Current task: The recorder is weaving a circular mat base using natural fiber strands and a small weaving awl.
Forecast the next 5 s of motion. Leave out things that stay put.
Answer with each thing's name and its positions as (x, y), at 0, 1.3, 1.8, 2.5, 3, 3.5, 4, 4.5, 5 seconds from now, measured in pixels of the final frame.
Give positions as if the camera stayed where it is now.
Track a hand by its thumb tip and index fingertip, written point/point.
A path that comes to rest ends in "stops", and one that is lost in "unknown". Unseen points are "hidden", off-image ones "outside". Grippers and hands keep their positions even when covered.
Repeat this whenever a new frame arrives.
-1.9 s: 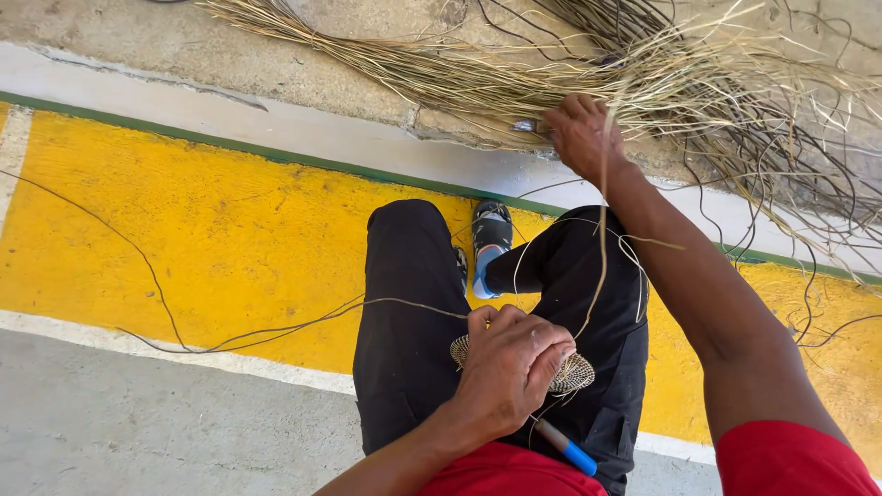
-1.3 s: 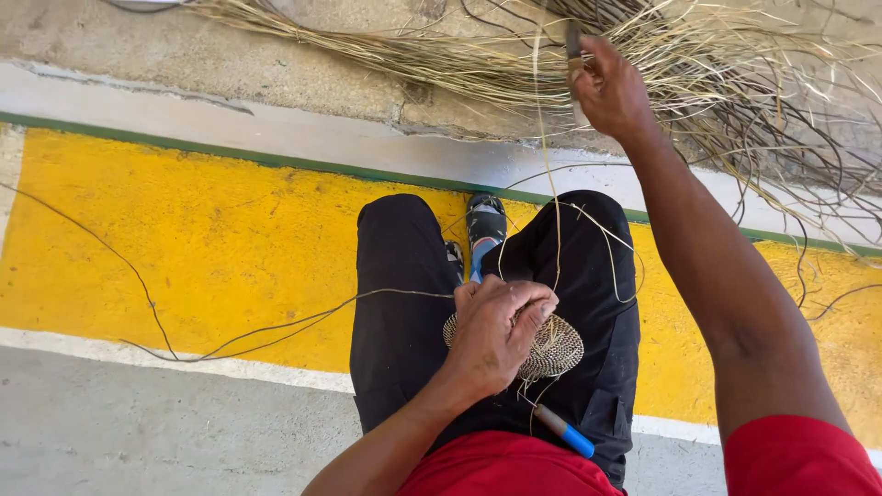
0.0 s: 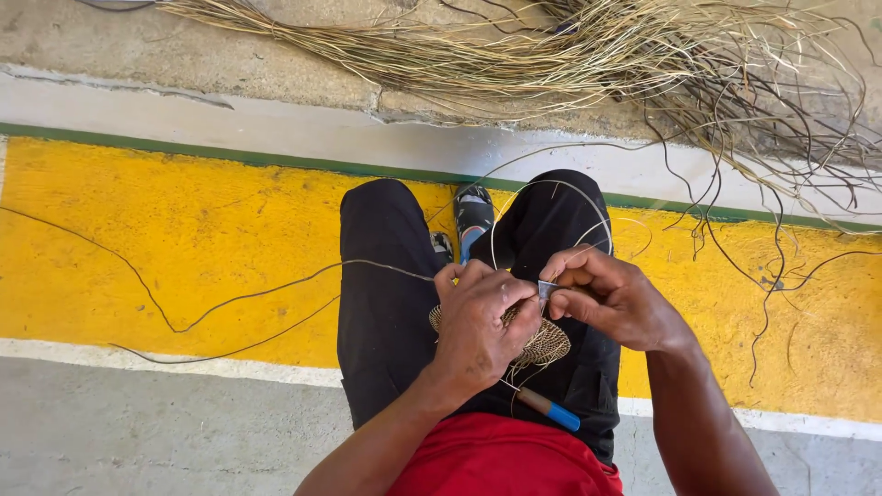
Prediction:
small wooden-handled knife: (568, 292) (573, 294) (579, 291) (616, 265) (581, 291) (584, 289) (588, 288) (604, 287) (599, 292)
long pale fiber strand: (586, 234) (589, 246) (608, 220) (588, 224) (613, 225) (622, 215) (631, 228) (594, 211) (610, 238)
left hand: (539, 307)/(534, 300) (539, 317)/(538, 312) (539, 322)/(540, 315) (536, 329)/(536, 321) (539, 326)/(537, 320) (541, 330)/(537, 322) (540, 329)/(537, 323) (535, 325)/(534, 319) (536, 318)/(531, 310)
right hand: (560, 302)/(548, 278) (561, 310)/(551, 286) (568, 306)/(559, 282) (600, 278)/(592, 253) (569, 308)/(558, 287) (576, 303)/(563, 279) (575, 306)/(564, 278) (591, 310)/(576, 269) (553, 289)/(552, 284)

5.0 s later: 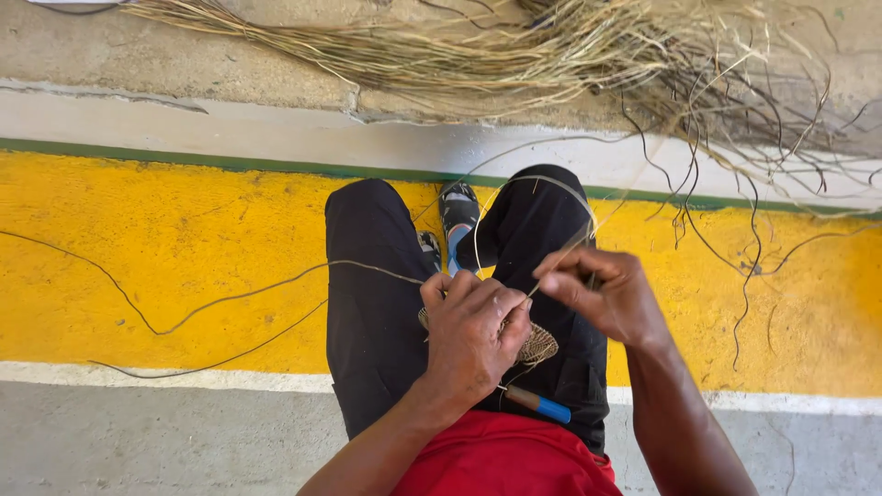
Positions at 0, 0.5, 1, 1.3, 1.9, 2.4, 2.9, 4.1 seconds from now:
round woven mat base: (524, 343) (521, 346) (492, 326) (484, 327) (478, 321) (498, 313) (509, 325) (505, 324)
small wooden-handled knife: (590, 281) (721, 278) (547, 160) (483, 116) (481, 88) stops
long pale fiber strand: (599, 227) (561, 218) (553, 232) (534, 239) (548, 279) (515, 225) (545, 244) (539, 211)
left hand: (528, 311)/(523, 303) (528, 312)/(524, 301) (476, 307)/(477, 298) (469, 302)/(470, 299) (462, 304)/(467, 297) (489, 308)/(491, 300) (502, 314)/(504, 309) (497, 320)/(505, 303)
right hand: (544, 280)/(543, 275) (716, 215)/(760, 164) (672, 137)/(672, 134) (473, 124)/(471, 118) (479, 104)/(476, 86) (493, 277)/(472, 269) (598, 107)/(590, 123) (700, 390)/(708, 374)

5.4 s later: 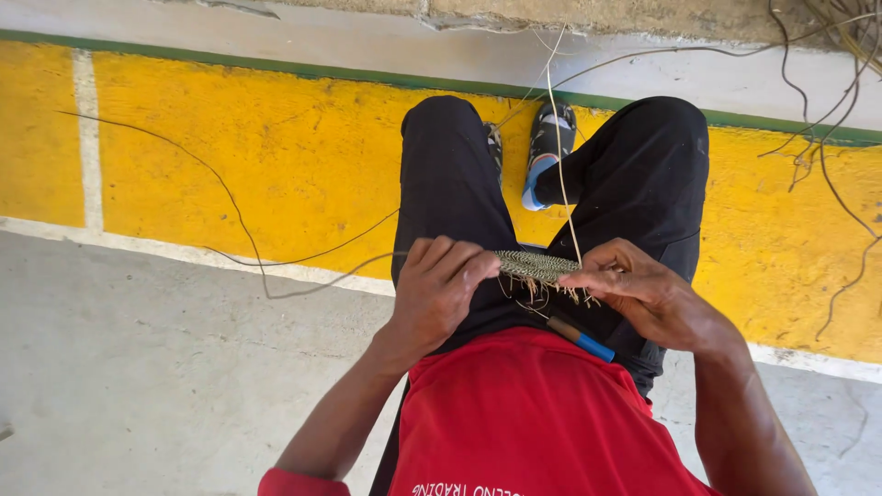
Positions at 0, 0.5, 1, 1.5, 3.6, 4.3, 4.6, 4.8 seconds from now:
round woven mat base: (532, 269) (558, 259) (578, 263) (585, 253) (582, 250) (576, 255) (583, 253) (588, 243)
long pale fiber strand: (560, 158) (574, 148) (581, 150) (589, 130) (668, 156) (755, 305) (688, 171) (636, 209)
left hand: (490, 270)/(494, 260) (526, 249)/(508, 242) (575, 267)/(578, 253) (587, 244)/(589, 230) (605, 221)/(592, 210) (592, 223)/(597, 216) stops
right hand: (597, 302)/(567, 282) (605, 268)/(599, 243) (593, 271)/(602, 259) (597, 260)/(613, 248) unknown

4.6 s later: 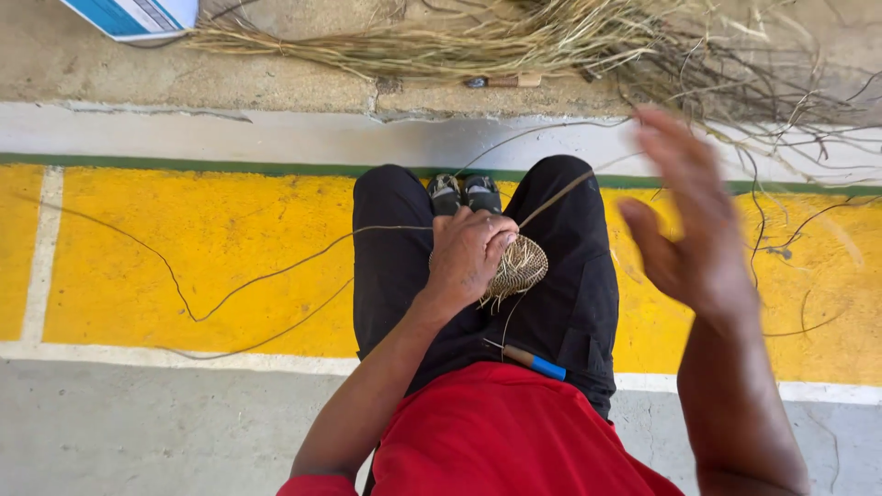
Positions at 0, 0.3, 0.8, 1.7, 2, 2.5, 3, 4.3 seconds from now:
long pale fiber strand: (565, 190) (539, 225) (563, 227) (527, 243) (620, 241) (421, 267) (557, 222) (657, 190)
left hand: (514, 238)/(516, 234) (513, 240)/(517, 235) (509, 238)/(503, 224) (501, 228)/(514, 227) (495, 218)/(505, 225) (496, 230)/(504, 220) (496, 216)/(508, 215) (496, 230)/(495, 226)
right hand: (612, 211)/(634, 151) (548, 230)/(557, 225) (607, 237)/(603, 245) (539, 254)/(535, 258) (745, 307)/(717, 264) (515, 239)/(515, 244) unknown

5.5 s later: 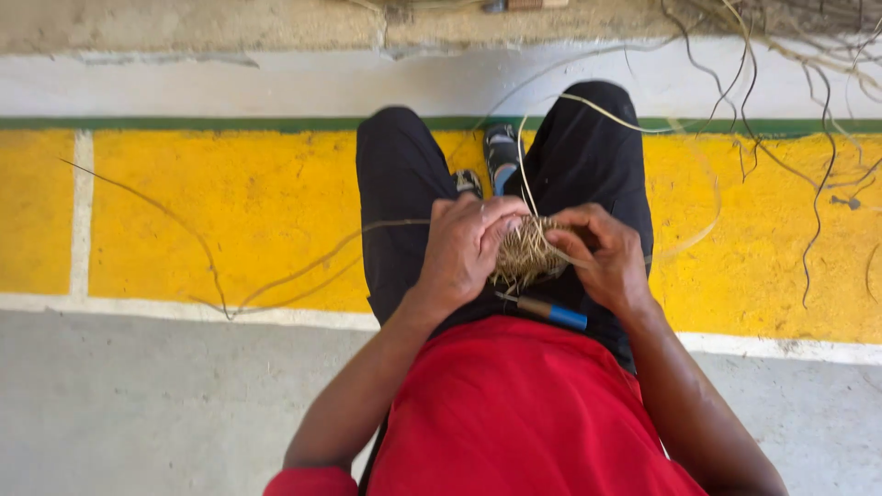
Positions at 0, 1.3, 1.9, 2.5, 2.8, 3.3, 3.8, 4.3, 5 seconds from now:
long pale fiber strand: (634, 127) (488, 395) (547, 357) (536, 346) (535, 348) (528, 346) (556, 366) (539, 299) (581, 264)
left hand: (514, 221)/(525, 209) (525, 243)/(529, 237) (517, 241)/(528, 229) (505, 241)/(533, 212) (502, 240)/(532, 212) (500, 238)/(533, 215) (519, 244)/(531, 233) (514, 241)/(525, 233) (506, 252)/(541, 225)
right hand: (551, 235)/(558, 225) outside (551, 255)/(556, 250) (548, 253)/(551, 248) (547, 251)/(550, 248) (539, 248)/(541, 240) (542, 211)/(533, 205) (546, 151)/(531, 140) (543, 189)/(524, 208)

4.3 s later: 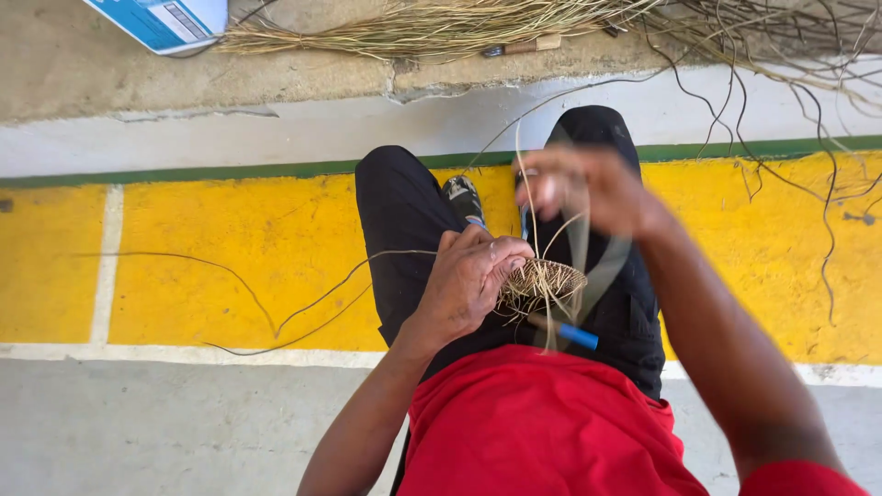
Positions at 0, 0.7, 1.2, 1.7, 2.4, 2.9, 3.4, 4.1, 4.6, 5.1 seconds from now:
round woven mat base: (535, 281) (539, 280) (552, 285) (543, 278) (538, 285) (539, 281) (536, 267) (528, 271) (523, 275) (523, 276)
long pale fiber strand: (549, 317) (588, 282) (578, 267) (618, 177) (644, 344) (622, 370) (573, 373) (599, 379) (619, 204) (638, 194)
left hand: (520, 262)/(531, 254) (513, 273)/(546, 245) (525, 281)/(559, 267) (521, 267)/(541, 243) (516, 281)/(542, 252) (522, 276)/(549, 254) (517, 262)/(548, 238) (521, 254)/(528, 225) (523, 254)/(529, 231) (522, 258)/(533, 241)
right hand: (546, 175)/(531, 165) (546, 210)/(529, 230) outside/(489, 23) (735, 70)/(692, 75) (542, 261)/(533, 261) (537, 191)/(529, 198) (609, 24)/(623, 11) (554, 269)/(562, 269) (542, 265)/(542, 258) (542, 268)/(546, 261)

